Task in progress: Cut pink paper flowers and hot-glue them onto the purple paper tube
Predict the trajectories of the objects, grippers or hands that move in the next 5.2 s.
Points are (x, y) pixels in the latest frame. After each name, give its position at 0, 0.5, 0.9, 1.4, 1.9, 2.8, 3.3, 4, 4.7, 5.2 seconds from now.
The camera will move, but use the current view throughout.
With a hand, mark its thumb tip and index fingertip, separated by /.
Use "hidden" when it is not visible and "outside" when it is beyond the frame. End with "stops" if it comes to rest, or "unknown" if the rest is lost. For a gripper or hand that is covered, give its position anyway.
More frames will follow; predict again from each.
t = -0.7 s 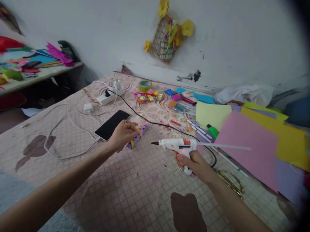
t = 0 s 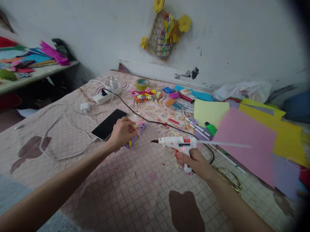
white hot glue gun: (179, 144) (181, 143) (183, 143) (183, 142) (188, 145) (187, 149) (186, 150) (183, 152) (178, 157) (184, 155)
small pink paper flower: (153, 175) (153, 175) (153, 175) (153, 174) (147, 158) (148, 151) (148, 147) (146, 147) stops
left hand: (136, 131)/(134, 132) (132, 129)/(132, 125) (149, 172)/(151, 173) (152, 176)/(151, 176) (144, 157)/(146, 159) (147, 151)/(142, 153) (145, 147)/(144, 150) (144, 147)/(142, 150) (147, 147)/(144, 150) (142, 146)/(143, 150)
right hand: (176, 153)/(182, 168) (178, 152)/(184, 167) (180, 152)/(185, 167) (180, 152)/(185, 167) (187, 156)/(186, 164) (186, 162)/(183, 168) (181, 161)/(183, 169) (178, 163)/(182, 169) (175, 166)/(176, 167) (178, 164)/(176, 164)

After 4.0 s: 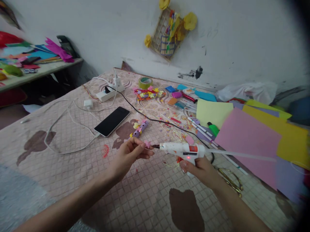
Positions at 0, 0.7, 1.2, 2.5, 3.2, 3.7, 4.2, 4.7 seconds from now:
white hot glue gun: (185, 150) (180, 155) (186, 153) (188, 148) (190, 147) (186, 154) stops
small pink paper flower: (148, 144) (147, 144) (147, 143) hidden (151, 148) (149, 157) stops
left hand: (146, 144)/(144, 147) (149, 144)/(146, 147) (144, 143)/(145, 147) (144, 149)/(142, 151) (145, 149)/(148, 149) (142, 160)/(149, 161) stops
right hand: (180, 161)/(183, 167) (177, 164)/(177, 165) (180, 162)/(178, 162) (182, 158)/(184, 166) (185, 157)/(187, 167) (184, 165)/(186, 172) stops

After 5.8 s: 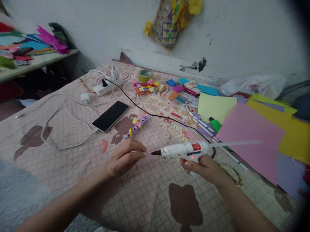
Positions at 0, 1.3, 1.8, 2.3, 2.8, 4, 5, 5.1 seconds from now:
white hot glue gun: (187, 150) (186, 144) (186, 143) (187, 143) (186, 141) (178, 106) stops
small pink paper flower: (148, 155) (139, 118) (139, 118) (139, 118) (139, 117) (140, 122) stops
left hand: (141, 157)/(148, 156) (135, 125)/(133, 126) stops
right hand: (183, 162)/(188, 170) (182, 153)/(187, 163) (183, 153)/(186, 161) (183, 153)/(185, 160) (182, 152)/(186, 159) (150, 131)/(143, 126) (147, 132)/(139, 128) (147, 133)/(139, 128)

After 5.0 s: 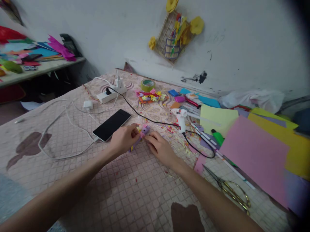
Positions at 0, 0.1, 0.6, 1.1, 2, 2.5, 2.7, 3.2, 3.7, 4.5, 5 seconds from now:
right hand: (150, 144)/(142, 139) (150, 144)/(141, 139) (149, 144)/(141, 137) (152, 139)/(148, 135) (146, 136)/(145, 137) (146, 136)/(145, 137) (146, 136)/(145, 137) (146, 136)/(145, 137) (147, 136)/(145, 137) (143, 136)/(142, 137) (144, 135)/(143, 136)

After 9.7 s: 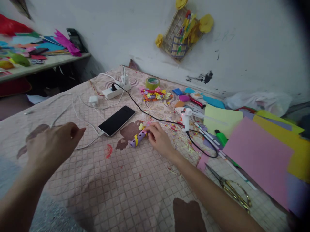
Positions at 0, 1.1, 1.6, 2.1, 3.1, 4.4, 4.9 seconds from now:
right hand: (151, 134)/(144, 132) (186, 188)/(177, 172) (221, 203)/(204, 190) (167, 159)/(161, 155) (152, 142)/(144, 134) stops

